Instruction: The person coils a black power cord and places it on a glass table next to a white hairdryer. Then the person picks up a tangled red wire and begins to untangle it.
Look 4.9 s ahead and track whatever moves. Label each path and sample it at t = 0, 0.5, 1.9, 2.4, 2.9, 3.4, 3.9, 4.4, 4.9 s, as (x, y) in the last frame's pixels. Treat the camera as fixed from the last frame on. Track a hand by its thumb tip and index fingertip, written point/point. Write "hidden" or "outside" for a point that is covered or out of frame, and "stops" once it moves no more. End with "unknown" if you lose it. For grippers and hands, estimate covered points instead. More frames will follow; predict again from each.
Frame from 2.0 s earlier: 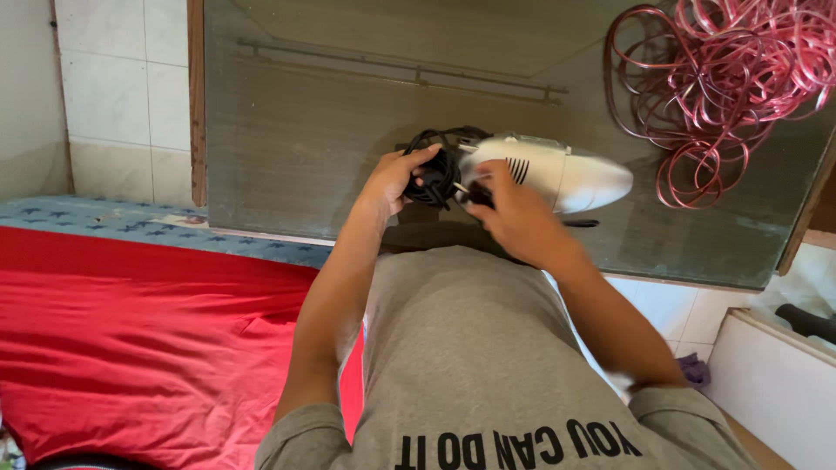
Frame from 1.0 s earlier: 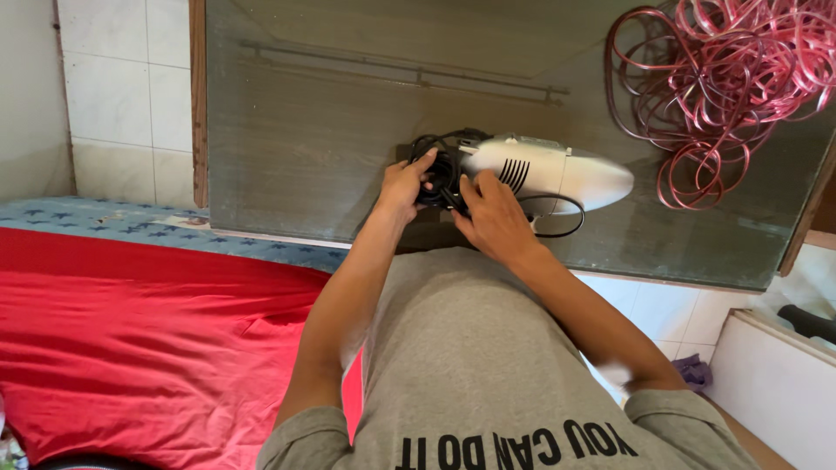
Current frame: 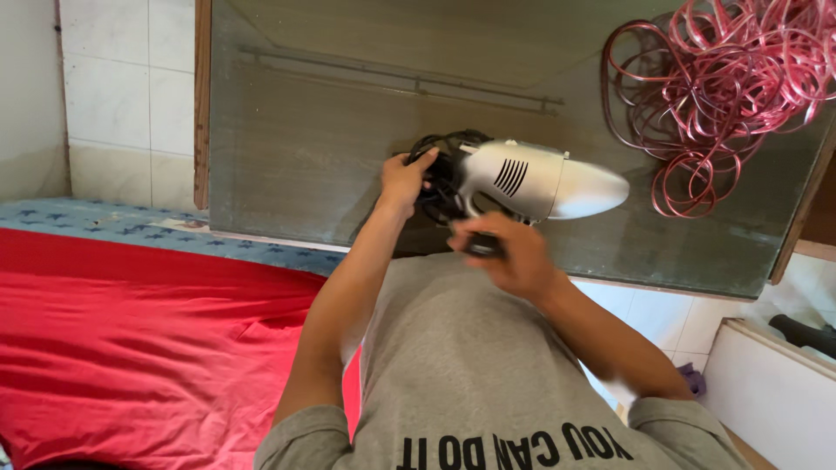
black power cord: (441, 178) (421, 172) (430, 176) (453, 193) (431, 196) (418, 183) (436, 175) (472, 216) (460, 191)
left hand: (433, 150)/(430, 161) (420, 145)/(414, 157) (436, 191)/(426, 139) (435, 201)/(459, 150) (419, 166)/(422, 151) (397, 161)/(387, 145) (437, 152)/(444, 135) (466, 181)/(489, 166) (435, 159)/(450, 132)
right hand: (464, 259)/(468, 221) (666, 292)/(686, 228) (491, 178)/(483, 146) (422, 2)/outside unknown

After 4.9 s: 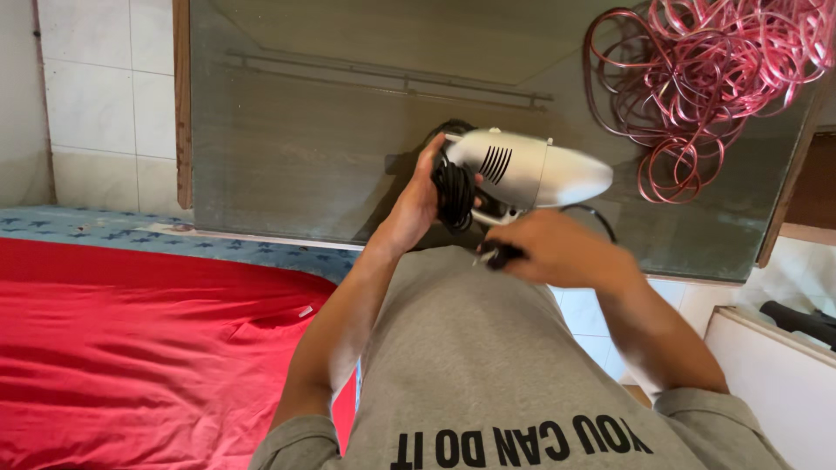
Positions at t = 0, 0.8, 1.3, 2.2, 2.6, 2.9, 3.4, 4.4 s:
black power cord: (453, 193) (431, 193) (446, 209) (483, 190) (439, 160) (438, 181) (445, 209) (427, 239)
left hand: (429, 161)/(444, 134) (413, 154)/(436, 135) (452, 180)/(455, 151) (456, 154)/(467, 141) (412, 135)/(408, 113) (414, 160)/(427, 123) (427, 192)/(440, 147) (418, 213)/(427, 194)
right hand: (503, 267)/(492, 248) (508, 199)/(518, 176) (463, 173)/(454, 161) (590, 351)/(586, 322) (549, 251)/(544, 237) (519, 216)/(530, 188) (472, 184)/(461, 181) (446, 221)/(457, 190)

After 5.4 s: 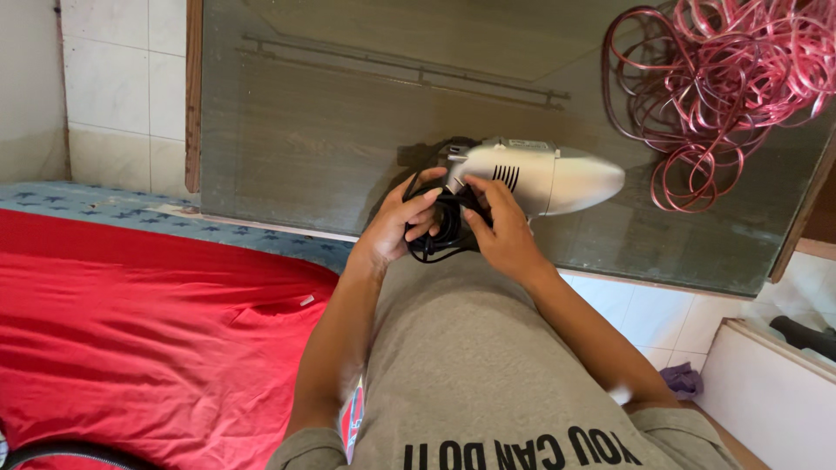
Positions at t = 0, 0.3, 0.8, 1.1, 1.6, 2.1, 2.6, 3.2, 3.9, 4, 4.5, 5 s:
black power cord: (440, 219) (445, 219) (436, 224) (426, 213) (434, 200) (446, 204) (437, 191) (424, 194) (422, 205) (413, 204) (392, 181) (397, 187)
white hairdryer-like handheld vacuum: (536, 181) (536, 181) (536, 181) (536, 181) (536, 181) (536, 181) (536, 181) (536, 181) (536, 181) (543, 167) (517, 135) (529, 156)
left hand: (434, 192)/(446, 175) (448, 191)/(447, 170) (427, 204)/(437, 166) (430, 184)/(430, 175) (439, 181)/(426, 171) (447, 181)/(445, 197) (433, 161)/(437, 180) (403, 154)/(406, 181) (409, 173)/(416, 184) (404, 177)/(398, 168) (361, 165)/(372, 171) (372, 163)/(378, 160)
right hand: (467, 213)/(468, 181) (449, 213)/(469, 176) (450, 208)/(442, 192) (465, 196)/(439, 194) (436, 219)/(442, 168) (440, 218)/(458, 155) (453, 191)/(467, 160) (527, 155)/(531, 130) (456, 183)/(468, 129) (449, 186)/(468, 122) (425, 132)/(419, 91) (422, 174)/(411, 151)

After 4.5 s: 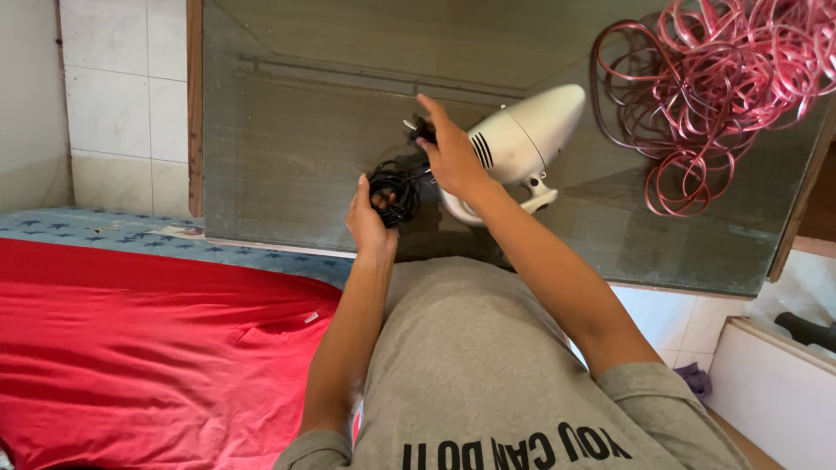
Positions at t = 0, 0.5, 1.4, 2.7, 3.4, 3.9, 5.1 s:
black power cord: (393, 193) (398, 200) (412, 193) (415, 192) (411, 195) (408, 209) (406, 186)
white hairdryer-like handheld vacuum: (515, 148) (527, 168) (521, 183) stops
left hand: (362, 179)/(373, 184) (373, 177)/(378, 173) (409, 176)/(403, 163) (406, 172)/(406, 160) (386, 170)/(396, 161) (391, 179)/(407, 171) (376, 149)/(396, 151)
right hand: (424, 145)/(417, 106) (423, 187)/(411, 164) (436, 193)/(452, 174) (459, 159)/(447, 150) (525, 123)/(532, 109) (463, 163)/(457, 141) (408, 182)/(405, 152)

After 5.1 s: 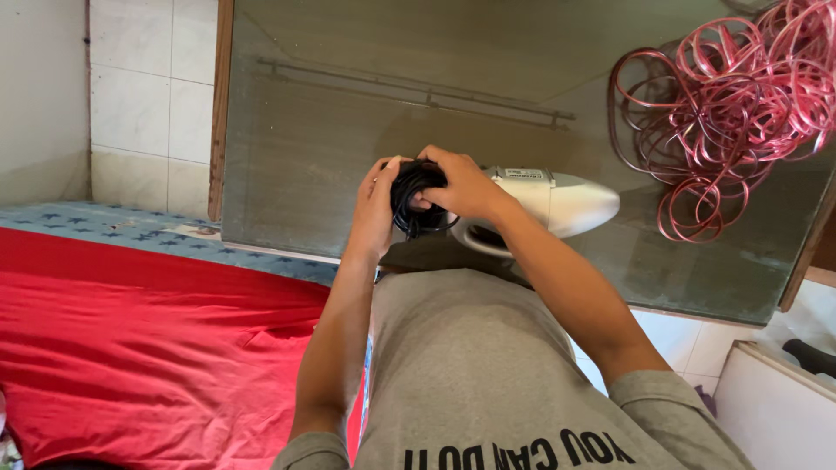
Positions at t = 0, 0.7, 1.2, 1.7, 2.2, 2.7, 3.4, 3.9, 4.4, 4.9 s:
black power cord: (419, 197) (454, 172) (453, 182) (446, 191) (444, 192) (431, 196) (443, 199) (443, 189) (444, 193) (438, 197)
left hand: (393, 160)/(412, 162) (421, 161)/(425, 148) (439, 171)/(429, 125) (426, 186)/(421, 143) (418, 206)/(421, 150) (402, 189)/(407, 159) (419, 177)/(417, 174) (447, 209)/(428, 176) (453, 220)/(435, 187) (424, 208)/(422, 191)
right hand: (422, 193)/(420, 164) (460, 161)/(467, 145) (459, 175)/(461, 153) (452, 187)/(440, 159) (450, 187)/(441, 148) (444, 193)/(430, 149) (450, 188)/(445, 153) (457, 182)/(451, 168) stops

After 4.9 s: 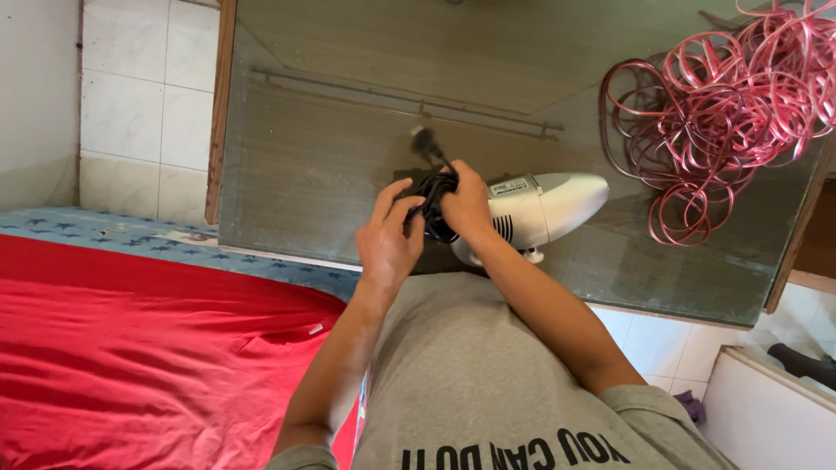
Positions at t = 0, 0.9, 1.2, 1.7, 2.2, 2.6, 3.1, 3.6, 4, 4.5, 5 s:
black power cord: (435, 202) (451, 178) (426, 180) (436, 197) (463, 221) (463, 218) (443, 216) (449, 186) (437, 183) (446, 170) (446, 163)
white hairdryer-like handheld vacuum: (529, 213) (538, 227) (549, 230) (541, 222) (545, 229) (544, 223) (542, 207) (535, 203) (527, 194) stops
left hand: (421, 213)/(420, 195) (454, 189)/(429, 150) (418, 179)/(405, 143) (439, 204)/(427, 165) (470, 251)/(462, 198) (478, 202)/(449, 196) (443, 190)/(456, 198) (457, 204)/(441, 162) (420, 170)/(436, 143) (426, 182)/(420, 126) (422, 191)/(413, 136)
right hand: (448, 186)/(447, 173) (462, 179)/(474, 166) (483, 173)/(476, 177) (492, 183)/(490, 164) (462, 237)/(468, 210) (451, 219)/(470, 205) (446, 213)/(458, 203) (447, 197)/(465, 172) (436, 186)/(444, 170) (447, 169)/(463, 149) (456, 167)/(467, 133)

